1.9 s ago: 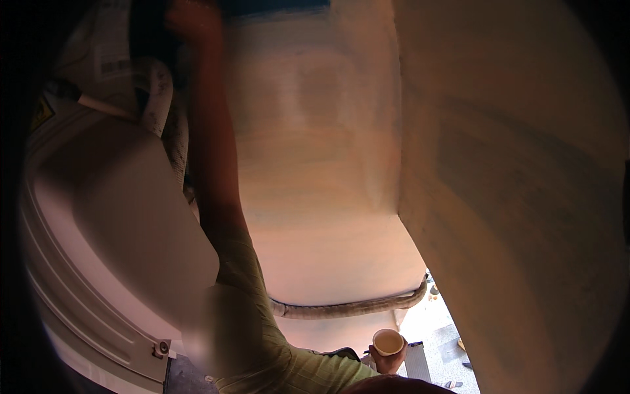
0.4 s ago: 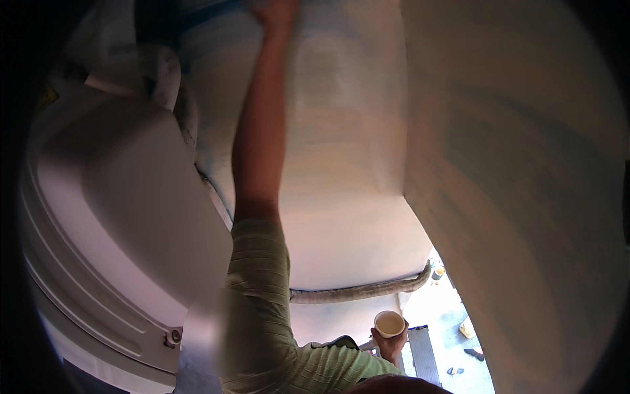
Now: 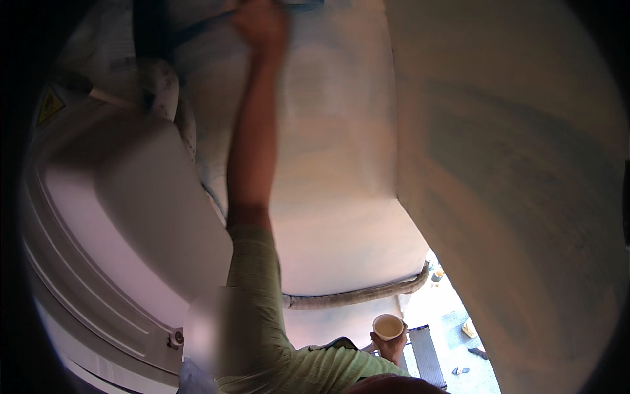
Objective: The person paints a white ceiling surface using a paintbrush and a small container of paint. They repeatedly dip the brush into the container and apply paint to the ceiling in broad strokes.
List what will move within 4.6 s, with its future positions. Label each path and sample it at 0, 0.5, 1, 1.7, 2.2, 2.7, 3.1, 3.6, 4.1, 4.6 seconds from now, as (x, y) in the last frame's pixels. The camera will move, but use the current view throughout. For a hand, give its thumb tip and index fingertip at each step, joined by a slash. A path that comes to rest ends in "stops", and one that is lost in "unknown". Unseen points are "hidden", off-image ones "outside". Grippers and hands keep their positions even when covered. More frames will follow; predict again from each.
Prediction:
wooden paintbrush with red-tipped handle: hidden (294, 105) (346, 289) (376, 303) (362, 322) (364, 310) (363, 305) (371, 303) (374, 305) (375, 290)
small paint cup: (388, 328) (390, 328) (379, 321) (380, 318) (385, 314) (389, 301) (390, 300) (392, 297) (395, 297) (401, 293)
left hand: outside (317, 90)/(308, 76) (359, 307)/(368, 296) (372, 314)/(373, 302) (367, 319)/(384, 311) (356, 318)/(380, 303) (353, 316)/(381, 303) (363, 305)/(385, 301) (367, 305)/(388, 302) (367, 299)/(389, 286)
right hand: (372, 334)/(396, 321) (373, 334)/(397, 320) (361, 328)/(388, 305) (359, 324)/(386, 300) (363, 320)/(391, 299) (366, 310)/(395, 290) (366, 309)/(395, 289) (369, 306)/(399, 286) (370, 305)/(401, 285) (378, 300)/(404, 282)

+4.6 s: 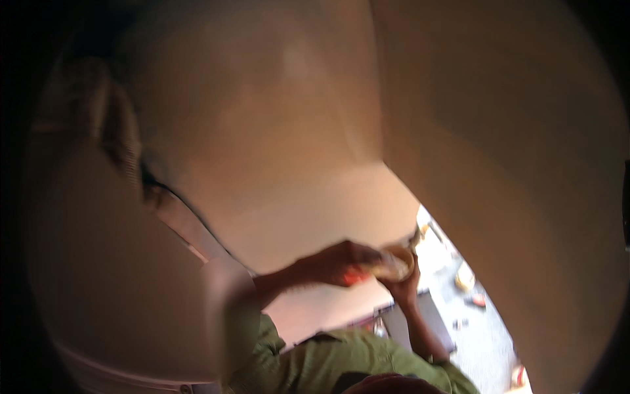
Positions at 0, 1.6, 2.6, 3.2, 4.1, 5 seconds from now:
wooden paintbrush with red-tipped handle: (371, 270) (373, 259) (343, 203) (349, 205) (224, 67) hidden
small paint cup: (396, 263) (391, 242) (389, 230) (383, 225) (375, 236) (351, 287)
left hand: (363, 281)/(386, 264) (366, 269)/(383, 251) (363, 214)/(368, 198) (364, 213)/(367, 200) (255, 49)/(254, 49) (125, 3)/outside
right hand: (373, 275)/(396, 250) (367, 256)/(396, 229) (369, 239)/(398, 214) (362, 234)/(390, 208) (356, 251)/(380, 224) (339, 303)/(354, 272)

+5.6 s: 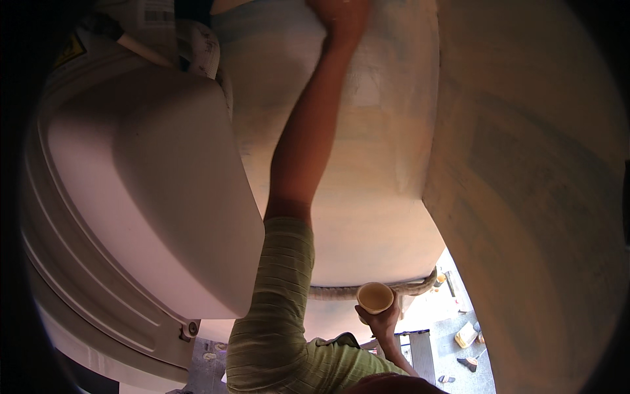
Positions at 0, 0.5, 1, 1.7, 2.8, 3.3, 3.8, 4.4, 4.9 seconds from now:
wooden paintbrush with red-tipped handle: hidden (254, 4) outside outside hidden hidden hidden (456, 22) hidden
left hand: outside outside outside outside outside outside outside (439, 6)/outside outside
right hand: (356, 307)/(383, 287) (356, 304)/(381, 283) (351, 309)/(374, 289) (357, 303)/(382, 283) (359, 303)/(384, 284) (367, 300)/(392, 283) (361, 302)/(387, 283) (367, 307)/(392, 290) (358, 305)/(382, 285)

